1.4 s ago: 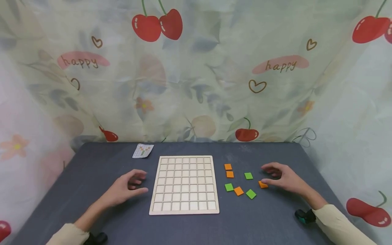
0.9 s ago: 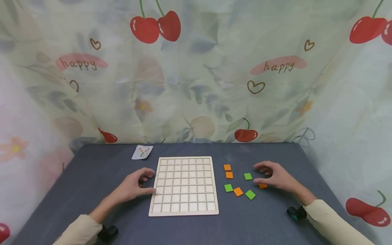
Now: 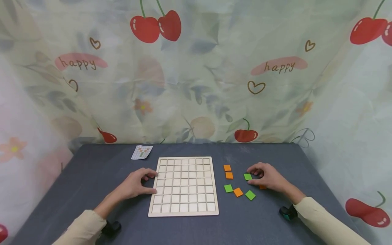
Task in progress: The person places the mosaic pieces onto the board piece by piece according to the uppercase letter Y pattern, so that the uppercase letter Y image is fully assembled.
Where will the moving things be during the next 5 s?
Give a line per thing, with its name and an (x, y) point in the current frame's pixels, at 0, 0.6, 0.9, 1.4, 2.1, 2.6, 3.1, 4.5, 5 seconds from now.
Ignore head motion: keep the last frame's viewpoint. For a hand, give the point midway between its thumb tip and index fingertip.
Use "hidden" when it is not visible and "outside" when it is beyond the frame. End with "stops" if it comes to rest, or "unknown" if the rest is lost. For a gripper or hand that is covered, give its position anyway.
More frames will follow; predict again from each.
green square mosaic tile: (248, 177) (248, 177) (249, 173) (245, 177) (230, 177) (222, 180) (214, 180) (191, 193) (184, 196)
right hand: (246, 175) (245, 176) (246, 173) (244, 176) (229, 177) (222, 179) (214, 180) (190, 191) (184, 195)

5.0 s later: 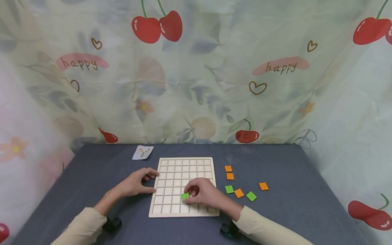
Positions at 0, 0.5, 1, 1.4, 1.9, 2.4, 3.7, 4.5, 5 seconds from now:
green square mosaic tile: (251, 196) (251, 196) (251, 196) (251, 196) (251, 196) (251, 196) (251, 196) (252, 195) (249, 188)
right hand: (184, 195) (184, 196) (184, 196) (191, 193) (209, 189) (227, 189) (248, 193) (248, 194) (244, 187)

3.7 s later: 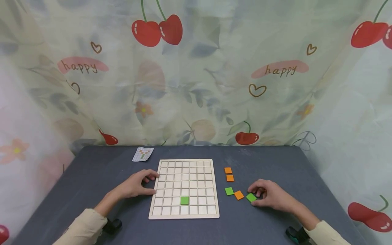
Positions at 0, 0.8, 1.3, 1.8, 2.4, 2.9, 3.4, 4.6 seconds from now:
green square mosaic tile: (251, 197) (252, 197) (249, 190) (239, 186) (219, 188) (201, 189) (189, 190) (184, 192)
right hand: (248, 195) (248, 195) (244, 189) (237, 185) (218, 186) (201, 188) (189, 189) (184, 190)

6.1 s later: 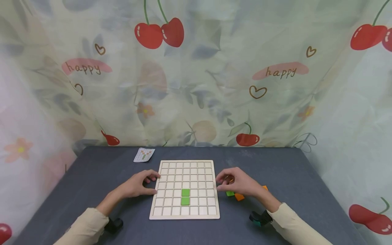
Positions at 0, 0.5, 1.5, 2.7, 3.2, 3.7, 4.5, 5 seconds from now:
green square mosaic tile: (230, 193) (230, 193) (230, 193) (229, 192) (229, 188) (224, 184) (209, 185) (201, 184)
right hand: (216, 183) (226, 185) (228, 189) (228, 190) (227, 187) (222, 183) (209, 184) (201, 182)

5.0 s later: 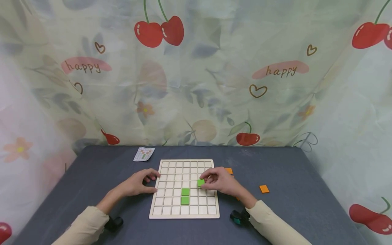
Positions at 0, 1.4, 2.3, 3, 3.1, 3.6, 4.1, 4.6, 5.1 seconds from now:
green square mosaic tile: (201, 183) (188, 183) stops
right hand: (201, 182) (188, 181) (186, 182) (186, 182) (186, 182) (194, 178) (211, 176) (226, 178) (234, 186)

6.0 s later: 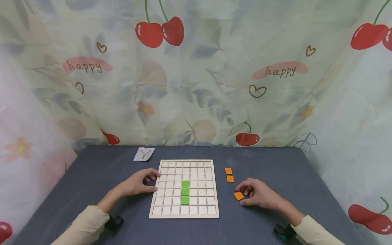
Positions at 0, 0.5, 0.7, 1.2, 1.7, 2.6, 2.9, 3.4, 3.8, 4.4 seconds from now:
orange square mosaic tile: (239, 196) (239, 198) (239, 197) (238, 194) (233, 186) (213, 177) (208, 176) (196, 171) (185, 170) (175, 168)
right hand: (236, 194) (237, 195) (237, 195) (236, 193) (230, 185) (211, 176) (207, 175) (195, 171) (185, 170) (175, 167)

